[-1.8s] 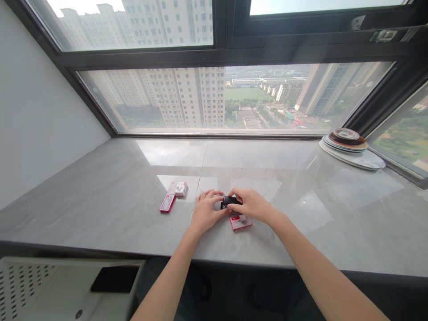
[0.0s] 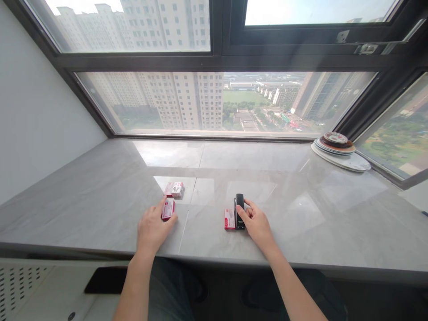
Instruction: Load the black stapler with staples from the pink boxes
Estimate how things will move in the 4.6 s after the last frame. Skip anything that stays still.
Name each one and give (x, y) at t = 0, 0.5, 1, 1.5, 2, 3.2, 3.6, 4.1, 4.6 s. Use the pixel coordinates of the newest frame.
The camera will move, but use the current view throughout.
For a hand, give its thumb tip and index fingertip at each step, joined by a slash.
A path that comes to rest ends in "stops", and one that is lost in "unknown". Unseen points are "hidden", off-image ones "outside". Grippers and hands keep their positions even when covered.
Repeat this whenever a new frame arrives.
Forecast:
pink staple box: (168, 209) (225, 214) (231, 222) stops
pink staple box: (169, 190) (169, 190) (169, 190) (163, 201) (183, 218) (232, 222) stops
left hand: (174, 212)/(167, 199) (227, 225)/(228, 207) (222, 213)/(223, 198) (171, 208)/(171, 199) (184, 223)/(183, 205) (246, 242)/(236, 213) (245, 239)/(235, 213) (236, 239)/(234, 204) (239, 251)/(230, 200)
right hand: (240, 207)/(242, 201) (240, 207)/(242, 202) (240, 210)/(241, 204) (240, 210)/(242, 204) (241, 210)/(242, 205) (246, 217)/(239, 212) (251, 217)/(242, 213) (235, 237)/(234, 218) (237, 237)/(243, 214)

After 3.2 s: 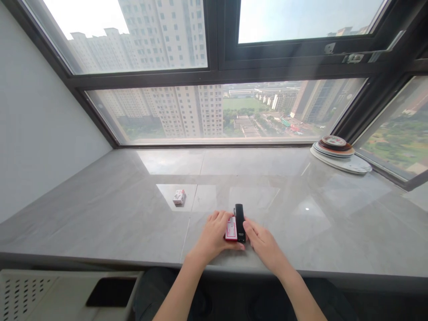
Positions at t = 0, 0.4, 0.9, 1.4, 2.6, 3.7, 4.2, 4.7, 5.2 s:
black stapler: (240, 223) (240, 223) (239, 222) (240, 223) (239, 224) (316, 210) stops
pink staple box: (231, 228) (231, 229) (231, 228) (231, 230) (230, 231) (313, 218) (308, 216) stops
small white patterned box: (179, 197) (179, 197) (179, 197) (179, 197) (228, 212) (295, 198) stops
left hand: (246, 249)/(236, 219) (245, 246)/(235, 220) (237, 246)/(234, 210) (240, 258)/(229, 207) (224, 207)/(224, 216) (304, 210)/(301, 203) (228, 223)/(230, 217) unknown
right hand: (245, 223)/(239, 219) (250, 223)/(242, 220) (235, 244)/(234, 225) (237, 244)/(243, 220) (235, 246)/(233, 221) (315, 229)/(307, 213) (258, 234)/(253, 215) (243, 230)/(242, 211) (243, 229)/(243, 210)

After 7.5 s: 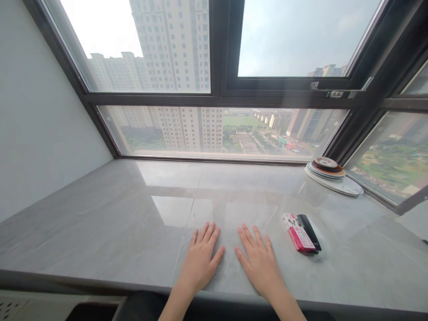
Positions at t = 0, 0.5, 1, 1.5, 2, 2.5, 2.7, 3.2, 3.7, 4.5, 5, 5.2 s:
black stapler: (309, 233) (309, 233) (309, 233) (299, 231) (224, 233) (237, 240) (237, 240) (236, 241) (240, 241) (222, 229) (238, 234) (239, 234)
pink staple box: (300, 246) (300, 246) (300, 246) (291, 247) (255, 244) (222, 241) (210, 240) (210, 240) (213, 237) (223, 254) stops
pink staple box: (299, 243) (299, 243) (299, 243) (291, 243) (246, 241) (202, 239) (191, 226) stops
pink staple box: (302, 238) (302, 238) (302, 238) (294, 239) (214, 237) (205, 233) (189, 222) (174, 240) stops
small white patterned box: (290, 220) (290, 220) (290, 220) (281, 222) (217, 220) (213, 220) (213, 220) (213, 220) (214, 210) stops
left hand: (223, 248)/(223, 228) (222, 247)/(223, 227) (223, 248)/(223, 228) (222, 247)/(223, 228) (216, 237)/(214, 224) (209, 236)/(202, 222) (196, 225)/(189, 216) (180, 237)/(174, 234) (217, 237)/(211, 222) (221, 262)/(224, 239) (217, 260)/(220, 247) (218, 260)/(220, 247)

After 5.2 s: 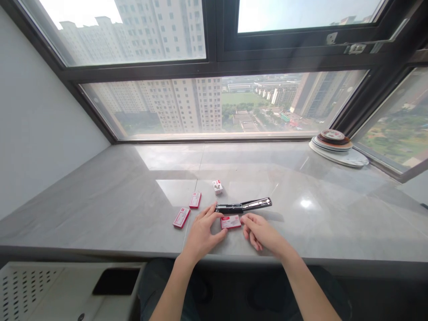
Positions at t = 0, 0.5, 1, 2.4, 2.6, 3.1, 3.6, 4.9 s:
black stapler: (243, 207) (243, 207) (243, 207) (244, 207) (241, 205) (223, 205) (227, 205) (232, 208)
pink staple box: (231, 222) (236, 222) (226, 225) (233, 222) (234, 222) (232, 224) (191, 217) hidden
pink staple box: (195, 201) (195, 201) (195, 201) (195, 201) (195, 201) (195, 201) (195, 201) (209, 194)
small white patterned box: (218, 186) (218, 186) (218, 186) (218, 186) (218, 186) (218, 186) (218, 186) (218, 196)
left hand: (224, 230)/(226, 219) (223, 231)/(225, 221) (224, 231)/(226, 220) (228, 222)/(229, 213) (227, 220)/(226, 212) (232, 224)/(231, 217) (193, 221)/(189, 220) (219, 209)/(221, 196)
right hand: (243, 216)/(244, 225) (249, 213)/(248, 216) (223, 206)/(223, 209) (265, 209)/(265, 198) (254, 201)/(251, 197) (224, 208)/(224, 204) (229, 207)/(231, 204) (230, 205)/(229, 199)

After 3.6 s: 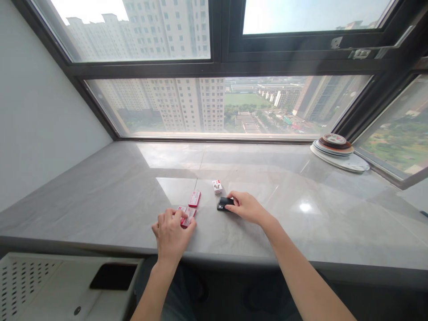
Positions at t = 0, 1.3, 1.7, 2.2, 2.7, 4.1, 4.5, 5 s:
black stapler: (225, 204) (231, 207) (192, 205) (181, 201) stops
pink staple box: (189, 215) hidden hidden hidden (172, 209) stops
pink staple box: (195, 199) (208, 193) (180, 193) (175, 193) (169, 193) stops
pink staple box: (181, 214) hidden hidden hidden (164, 206) stops
small white patterned box: (217, 186) (217, 195) (186, 195) (175, 191) stops
left hand: (191, 219)/(188, 218) (218, 209)/(220, 196) (185, 207)/(190, 197) (175, 201)/(179, 193) (169, 205)/(174, 197) unknown
right hand: (228, 206)/(230, 204) (229, 204)/(228, 199) (191, 202)/(192, 195) (189, 196)/(197, 189) (249, 224)/(246, 207) unknown

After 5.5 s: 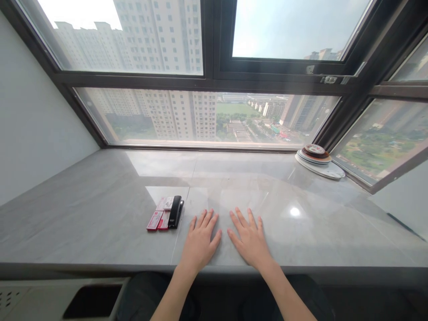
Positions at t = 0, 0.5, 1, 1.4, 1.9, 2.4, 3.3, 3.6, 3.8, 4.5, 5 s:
black stapler: (176, 212) (176, 212) (176, 212) (176, 212) (175, 212) (223, 212) (236, 208) stops
pink staple box: (164, 221) (164, 221) (164, 221) (164, 221) (164, 221) (164, 221) (164, 221) (167, 219) (184, 228) (234, 230) (229, 231)

